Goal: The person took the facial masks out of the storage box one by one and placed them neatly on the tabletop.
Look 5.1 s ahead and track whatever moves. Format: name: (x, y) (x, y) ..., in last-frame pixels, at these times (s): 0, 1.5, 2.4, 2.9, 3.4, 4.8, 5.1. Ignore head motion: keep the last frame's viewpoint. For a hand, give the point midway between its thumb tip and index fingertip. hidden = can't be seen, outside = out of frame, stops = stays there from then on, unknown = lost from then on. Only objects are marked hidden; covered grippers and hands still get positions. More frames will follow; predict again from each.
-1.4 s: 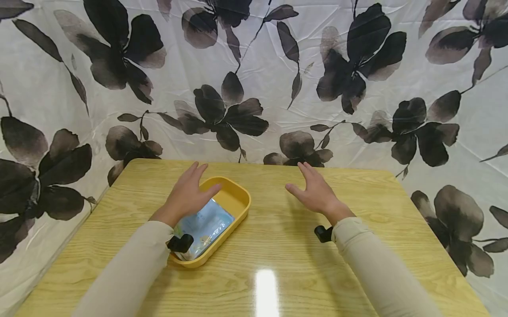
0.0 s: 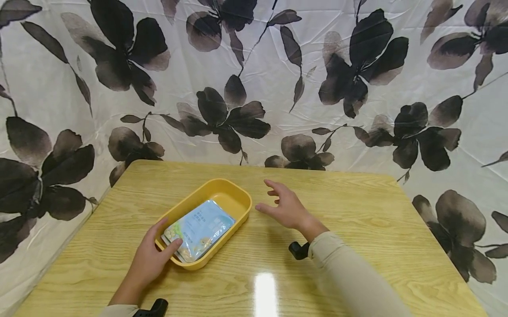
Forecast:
left hand: (169, 225) (163, 233) stops
right hand: (253, 192) (211, 207) (206, 212) (206, 216) (205, 218) (208, 209) (209, 202)

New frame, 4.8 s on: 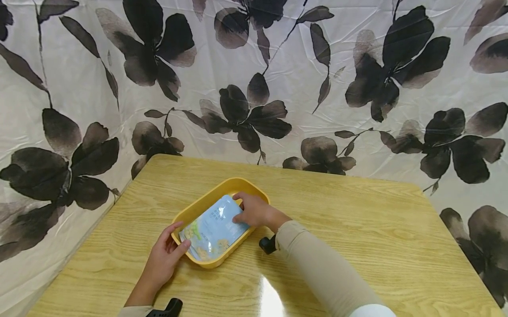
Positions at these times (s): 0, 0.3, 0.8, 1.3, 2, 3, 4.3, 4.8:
light blue mask packet with yellow print: (214, 228) (219, 225) (221, 223) (232, 213) (263, 180) (299, 180) (297, 184) (297, 184)
right hand: (225, 207) (227, 201) (228, 206) (235, 204) (269, 177) (302, 180) (305, 181) (306, 182)

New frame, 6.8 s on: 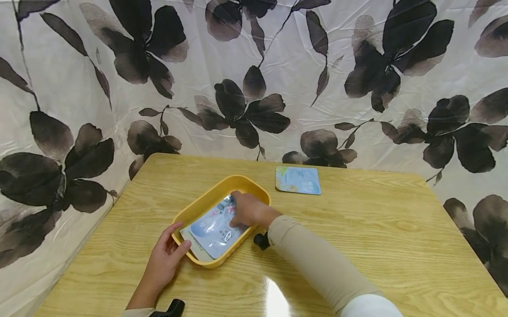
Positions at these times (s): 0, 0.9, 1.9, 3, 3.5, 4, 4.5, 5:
blue mask packet with pink flowers: (221, 226) (224, 215) (255, 188) (334, 176) (351, 178) (342, 181) stops
right hand: (223, 207) (222, 200) (257, 175) (336, 169) (353, 171) (346, 175) (351, 177) (315, 165)

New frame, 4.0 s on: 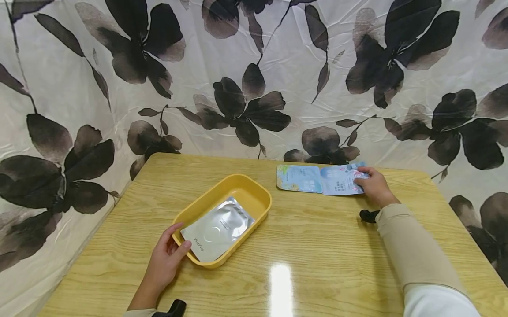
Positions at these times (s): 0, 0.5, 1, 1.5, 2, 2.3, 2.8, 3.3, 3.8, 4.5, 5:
pale green and silver mask packet: (218, 230) (218, 230) (218, 230) (218, 230) (218, 230) (217, 230) (218, 229) (215, 228) (214, 227) (215, 226) (234, 208)
right hand: (348, 173) (354, 175) (316, 163) (248, 185) (227, 202) (227, 205) (226, 204) (218, 202) (209, 212) (213, 213) (238, 195)

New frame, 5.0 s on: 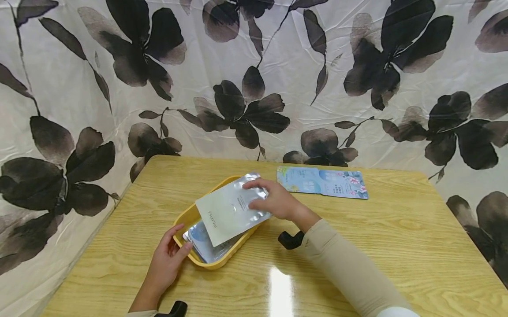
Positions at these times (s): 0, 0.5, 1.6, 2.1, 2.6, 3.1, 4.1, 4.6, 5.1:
pale green and silver mask packet: (234, 209) (274, 190) (302, 204) stops
blue mask packet with pink flowers: (208, 246) (208, 246) (208, 246) (208, 246) (208, 246) (208, 246) (208, 246) (208, 246) (216, 232)
right hand: (239, 196) (280, 182) (303, 198) (303, 198) (306, 194) (310, 190) (248, 194) (224, 199) (223, 205)

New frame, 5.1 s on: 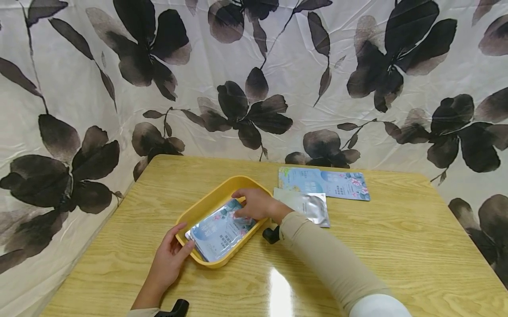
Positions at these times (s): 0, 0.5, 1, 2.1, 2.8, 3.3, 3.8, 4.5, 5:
blue mask packet with pink flowers: (222, 230) (222, 230) (222, 231) (222, 230) (219, 227) (231, 215) (260, 207) (331, 199) (362, 203)
right hand: (226, 205) (224, 206) (225, 207) (218, 211) (215, 222) (228, 209) (256, 202) (328, 195) (357, 199)

